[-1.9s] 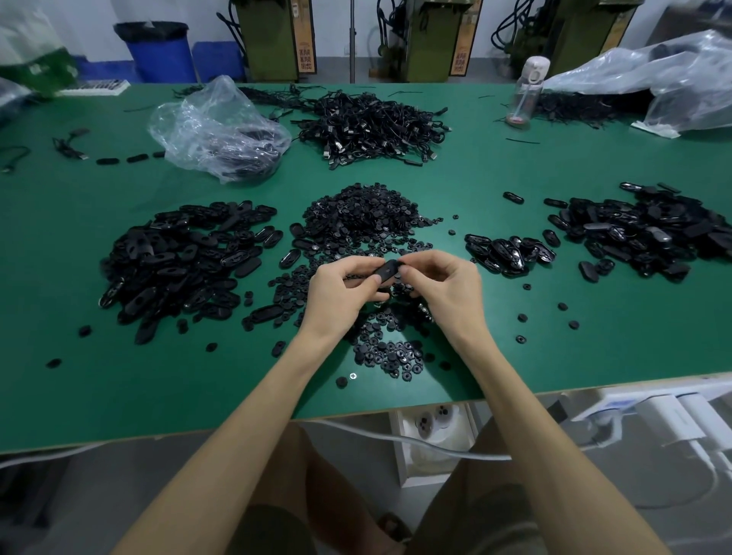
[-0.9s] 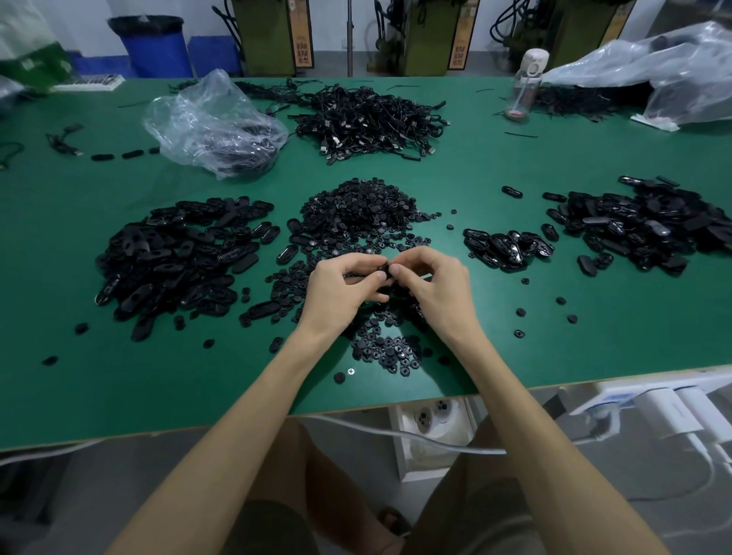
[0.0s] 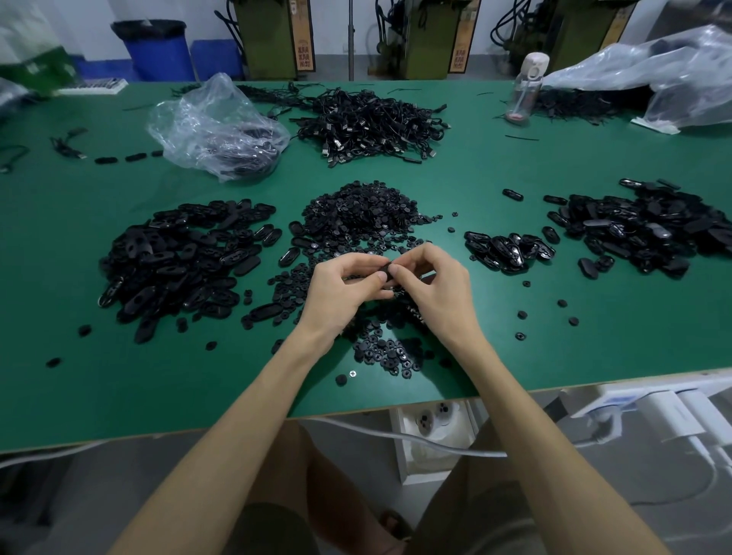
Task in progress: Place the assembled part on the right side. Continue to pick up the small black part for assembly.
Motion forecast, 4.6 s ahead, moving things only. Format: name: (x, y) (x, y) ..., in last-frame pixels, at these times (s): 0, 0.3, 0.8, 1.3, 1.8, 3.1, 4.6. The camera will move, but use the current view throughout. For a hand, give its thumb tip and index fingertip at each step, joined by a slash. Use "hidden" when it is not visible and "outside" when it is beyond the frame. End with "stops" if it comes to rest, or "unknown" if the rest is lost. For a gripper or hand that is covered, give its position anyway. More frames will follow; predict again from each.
black oval plastic shell: (387, 272) (381, 269) (387, 269) (385, 271) (377, 276) (464, 236) (458, 245)
left hand: (380, 279)/(382, 264) (372, 268)/(372, 258) (381, 278)/(382, 268) (382, 280)/(384, 270) (377, 282)/(380, 273) (306, 248)/(321, 237) (381, 268)/(389, 253)
right hand: (394, 268)/(396, 270) (396, 271)/(376, 261) (395, 269)/(391, 263) (393, 273)/(392, 269) (387, 280)/(387, 277) (450, 252)/(461, 238) (408, 263)/(406, 262)

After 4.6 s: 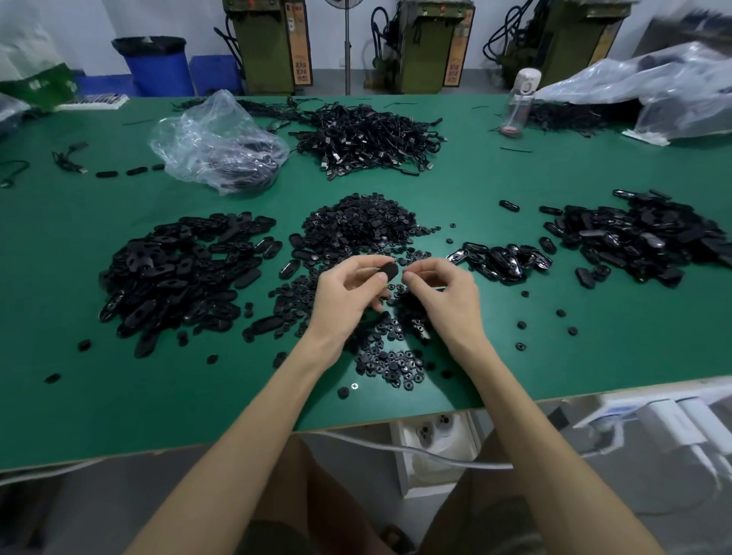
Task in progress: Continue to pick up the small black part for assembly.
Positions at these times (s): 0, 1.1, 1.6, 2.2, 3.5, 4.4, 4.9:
left hand: (382, 280)/(389, 265) (384, 282)/(390, 265) (384, 284)/(389, 263) (390, 283)/(392, 272) (389, 285)/(388, 283) stops

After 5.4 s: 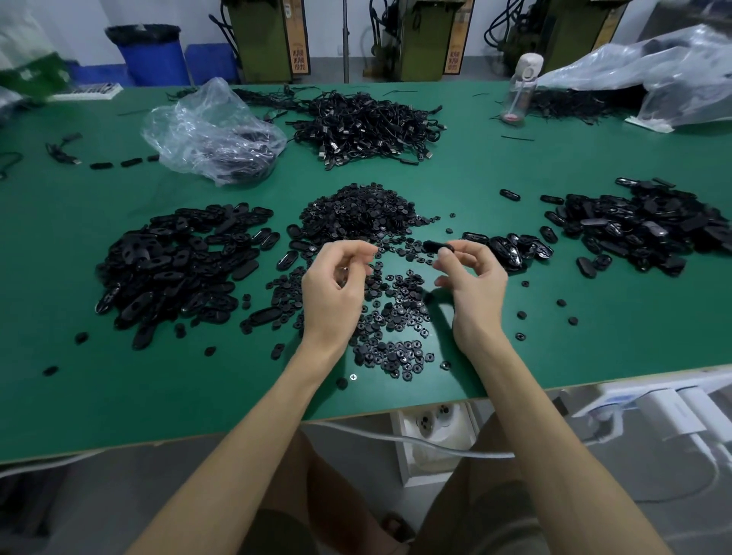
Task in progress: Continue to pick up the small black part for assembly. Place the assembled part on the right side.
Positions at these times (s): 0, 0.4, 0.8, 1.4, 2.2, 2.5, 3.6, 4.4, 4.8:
black oval plastic shell: (435, 246) (448, 249) (475, 240) hidden hidden hidden hidden hidden hidden
black oval plastic shell: hidden hidden hidden hidden hidden (320, 241) (384, 262) (376, 263) (377, 263)
left hand: (357, 260)/(373, 250) (385, 270)/(401, 269) (408, 283)/(407, 272) (246, 264)/(242, 255) (253, 239)/(252, 237) (315, 244)/(318, 238) (379, 269)/(379, 266) (371, 263)/(374, 264) (373, 265)/(373, 265)
right hand: (443, 253)/(447, 251) (464, 252)/(462, 251) (467, 258)/(491, 242) (396, 276)/(399, 272) (407, 271)/(407, 268) (409, 263)/(412, 263) (408, 264)/(399, 258) (401, 268)/(397, 260) (400, 269)/(402, 262)

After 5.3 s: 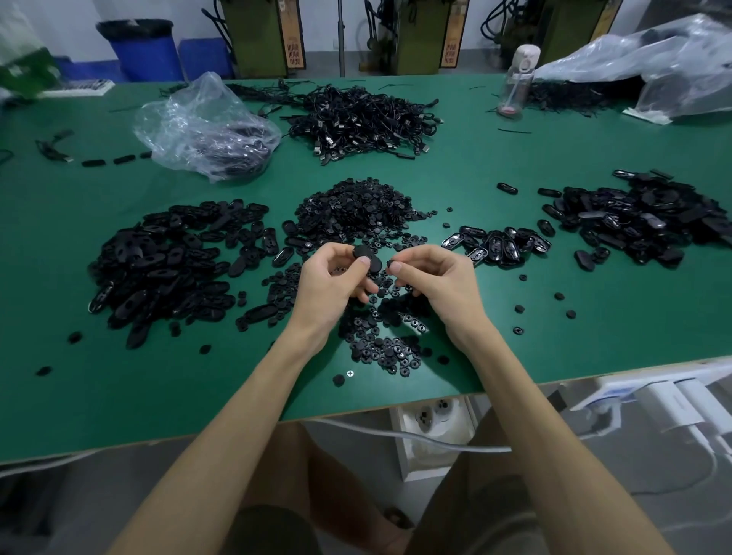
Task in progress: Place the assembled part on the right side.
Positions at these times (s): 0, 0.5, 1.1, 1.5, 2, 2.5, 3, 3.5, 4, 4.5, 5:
black oval plastic shell: (367, 259) (372, 260) (385, 260) (386, 260) (384, 260) (376, 258) (378, 269) (372, 275) (378, 266) (450, 238) (460, 245)
left hand: (365, 260)/(361, 258) (366, 261)/(366, 253) (380, 270)/(378, 263) (383, 270)/(385, 262) (380, 272)/(383, 263) (374, 269)/(377, 268) (381, 275)/(380, 275) (375, 280)/(378, 277) (381, 270)/(385, 265) (333, 248)/(346, 238) (254, 252)/(247, 243)
right hand: (391, 268)/(396, 263) (398, 264)/(401, 257) (392, 270)/(397, 266) (392, 270)/(395, 268) (393, 269)/(391, 267) (404, 261)/(391, 242) (390, 265)/(387, 270) (386, 271)/(391, 277) (389, 270)/(396, 269) (458, 247)/(457, 245) (461, 246)/(486, 243)

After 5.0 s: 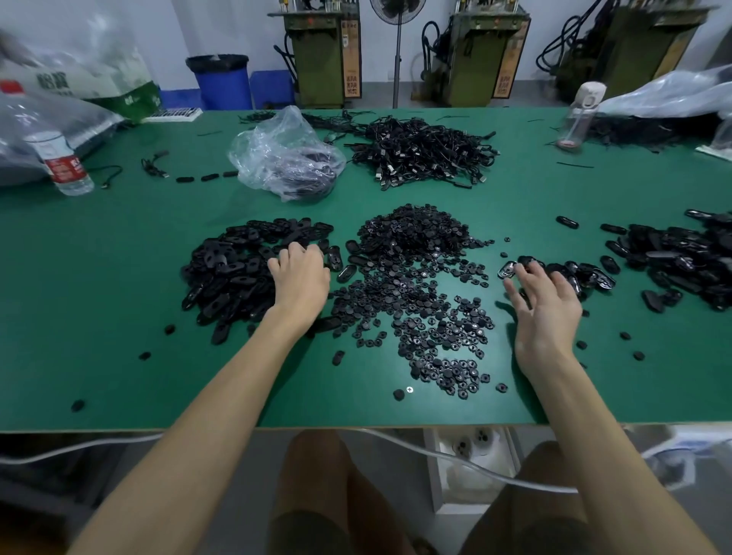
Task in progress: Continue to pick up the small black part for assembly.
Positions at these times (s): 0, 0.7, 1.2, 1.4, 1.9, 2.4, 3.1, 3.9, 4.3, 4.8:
black oval plastic shell: (524, 276) (539, 288) stops
black oval plastic shell: hidden (410, 271) (408, 284) (425, 286) (432, 287) (433, 278) (432, 278) (446, 282) stops
left hand: (321, 267)/(315, 259) (411, 266)/(417, 256) (405, 273)/(422, 265) (425, 275)/(438, 271) (434, 278)/(437, 270) (435, 291)/(435, 270) (437, 291)/(438, 263) (438, 279)/(440, 279) (441, 284)/(442, 284) (447, 291)/(444, 278)
right hand: (523, 277)/(547, 275) (441, 299)/(446, 290) (463, 285)/(464, 285) (467, 282)/(468, 279) (462, 285)/(461, 278) (456, 294)/(454, 280) (460, 289)/(461, 280) (450, 294)/(459, 287) stops

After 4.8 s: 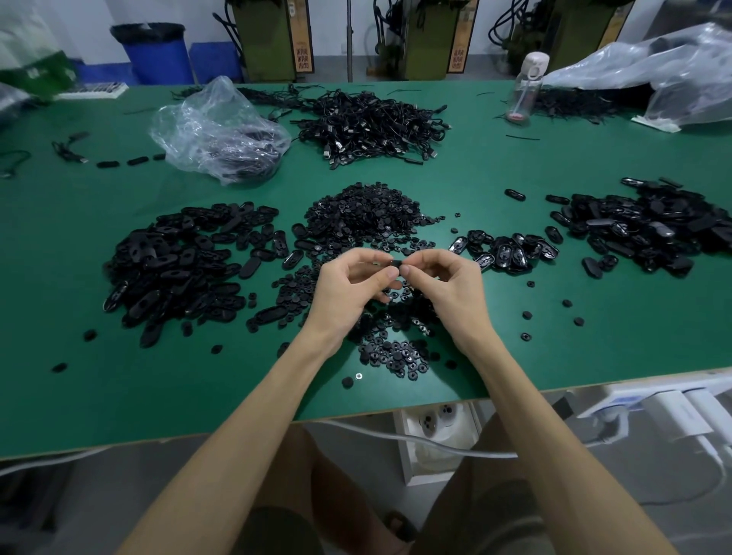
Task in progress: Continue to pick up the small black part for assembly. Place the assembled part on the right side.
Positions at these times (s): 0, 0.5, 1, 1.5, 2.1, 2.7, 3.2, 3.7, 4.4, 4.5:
black oval plastic shell: (395, 266) (394, 267) (390, 268) (393, 271) (394, 273) (446, 244) (474, 239) (455, 245) stops
left hand: (394, 271)/(390, 258) (389, 269)/(393, 258) (384, 269)/(381, 262) (388, 277)/(386, 269) (388, 280)/(389, 269) (376, 261)/(390, 248) (283, 246)/(276, 232) (277, 220)/(272, 222) (368, 256)/(366, 256) (360, 251)/(360, 252)
right hand: (402, 271)/(404, 267) (405, 267)/(405, 264) (411, 273)/(388, 261) (401, 272)/(400, 265) (402, 277)/(402, 273) (455, 254)/(456, 247) (470, 250)/(486, 234) (452, 261)/(496, 226) (384, 282)/(386, 272) (385, 283)/(388, 279)

